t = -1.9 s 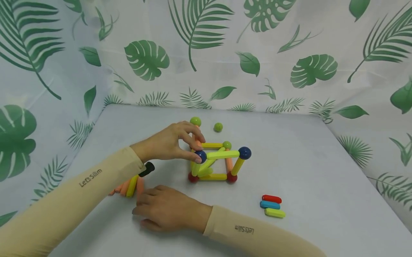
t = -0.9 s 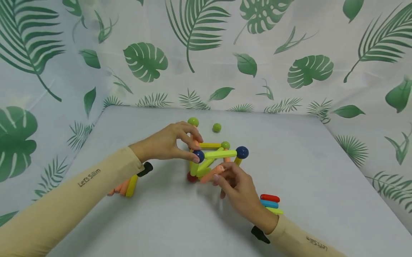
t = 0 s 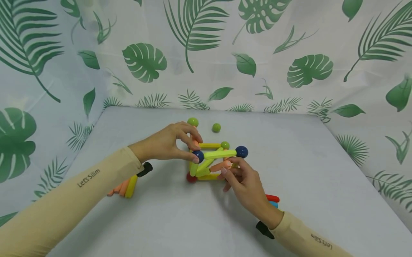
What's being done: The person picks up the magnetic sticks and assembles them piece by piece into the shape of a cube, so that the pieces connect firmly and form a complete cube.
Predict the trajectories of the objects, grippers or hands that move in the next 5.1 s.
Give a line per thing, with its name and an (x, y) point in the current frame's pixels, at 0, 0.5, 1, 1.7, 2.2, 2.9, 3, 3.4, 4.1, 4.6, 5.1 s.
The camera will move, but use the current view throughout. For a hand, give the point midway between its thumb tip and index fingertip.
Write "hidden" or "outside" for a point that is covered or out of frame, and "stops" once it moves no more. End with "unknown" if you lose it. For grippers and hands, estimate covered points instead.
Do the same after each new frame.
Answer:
long orange magnetic stick: (221, 166) (218, 171) (219, 173) (214, 178) (218, 175) (225, 167) (224, 166) (222, 163) stops
right hand: (229, 166) (228, 168) (228, 170) (222, 182) (225, 182) (222, 177) (222, 177) (219, 177) (236, 187) (233, 158) (235, 169)

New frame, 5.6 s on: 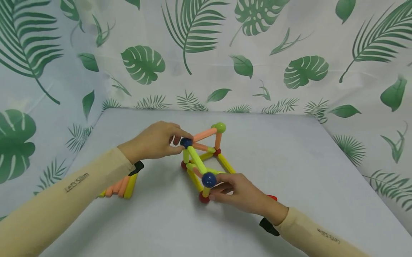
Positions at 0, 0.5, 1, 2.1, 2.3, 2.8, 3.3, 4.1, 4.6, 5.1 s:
long orange magnetic stick: (198, 173) (192, 166) hidden hidden hidden hidden hidden hidden hidden hidden
long yellow magnetic stick: (131, 187) (131, 187) (131, 187) (131, 182) (131, 183) (150, 213) (166, 238) (217, 172) (213, 164) (213, 162)
left hand: (195, 143) (197, 134) (201, 133) (200, 163) (198, 163) (198, 163) (198, 164) (198, 163) (198, 164) (207, 168)
right hand: (215, 190) (240, 177) (239, 189) (146, 199) (142, 201) (160, 204) (178, 233) (220, 174) (215, 166) (225, 155)

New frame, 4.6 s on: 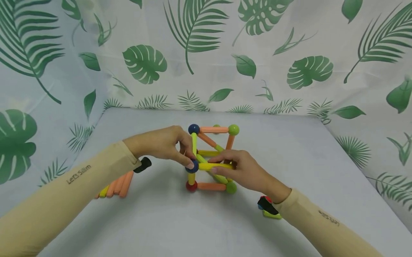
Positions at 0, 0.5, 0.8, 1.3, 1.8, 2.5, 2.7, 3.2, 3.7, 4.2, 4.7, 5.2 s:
magnetic stick and ball cube frame: (211, 159) (211, 158) (212, 158) (211, 157) (211, 158) (211, 158) (212, 158) (213, 156) (213, 156) (217, 152) stops
long yellow magnetic stick: (215, 166) (216, 165) (216, 165) (213, 165) (214, 165) (215, 166) (216, 165) (217, 163) (218, 163) (221, 157) stops
green magnetic ball: (216, 128) (216, 128) (216, 128) (216, 128) (222, 128) (246, 154) (248, 161) (241, 164) (242, 164) (244, 161) (240, 159) (240, 159)
left hand: (200, 165) (209, 170) (209, 170) (206, 170) (207, 170) (208, 170) (209, 170) (210, 167) (212, 167) (215, 160) (212, 157) (213, 157)
right hand: (217, 167) (227, 156) (251, 115) (234, 115) (232, 124) (248, 157) (249, 162) (244, 163) (246, 210) (180, 224) (147, 213) (140, 198)

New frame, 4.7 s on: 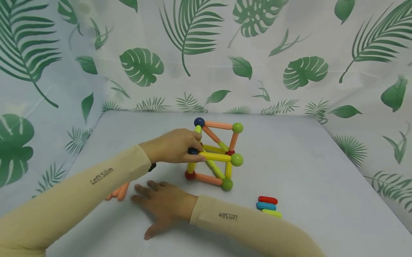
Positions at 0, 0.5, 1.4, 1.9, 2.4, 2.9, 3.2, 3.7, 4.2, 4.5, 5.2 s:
long yellow magnetic stick: (216, 156) (215, 157) (214, 156) (214, 155) (214, 156) (215, 158) (220, 162) stops
green magnetic ball: (237, 160) (237, 160) (235, 159) (235, 157) (236, 160) (237, 162) (244, 164) stops
long orange magnetic stick: (123, 191) (124, 193) (177, 242) (226, 178) (230, 173) (231, 175) (237, 176) stops
right hand: (145, 216) (138, 201) (182, 240) (231, 176) (237, 172) (239, 164) (244, 166) (248, 166) (258, 186) (270, 195) (277, 201)

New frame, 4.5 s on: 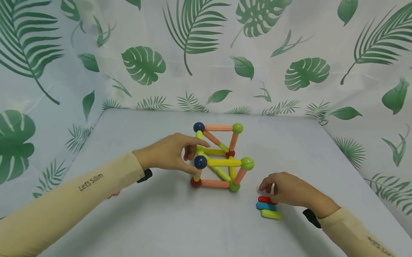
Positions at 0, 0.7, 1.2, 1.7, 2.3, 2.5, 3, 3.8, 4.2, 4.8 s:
short red magnetic stick: (266, 200) (268, 199) (256, 195) (231, 211) (212, 212) (212, 209) (207, 186) (205, 180) stops
right hand: (270, 195) (277, 202) (264, 198) (244, 212) (221, 213) (220, 212) (213, 187) (209, 180) (213, 178) (185, 231)

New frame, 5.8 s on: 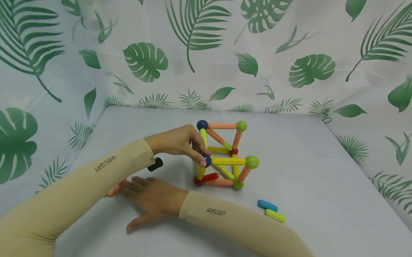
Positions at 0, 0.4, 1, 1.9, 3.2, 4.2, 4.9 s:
long orange magnetic stick: (120, 188) (126, 196) (170, 225) (230, 176) (231, 190) (232, 176) (232, 175)
right hand: (130, 207) (138, 200) (178, 222) (235, 178) (234, 177) (233, 173) (244, 180)

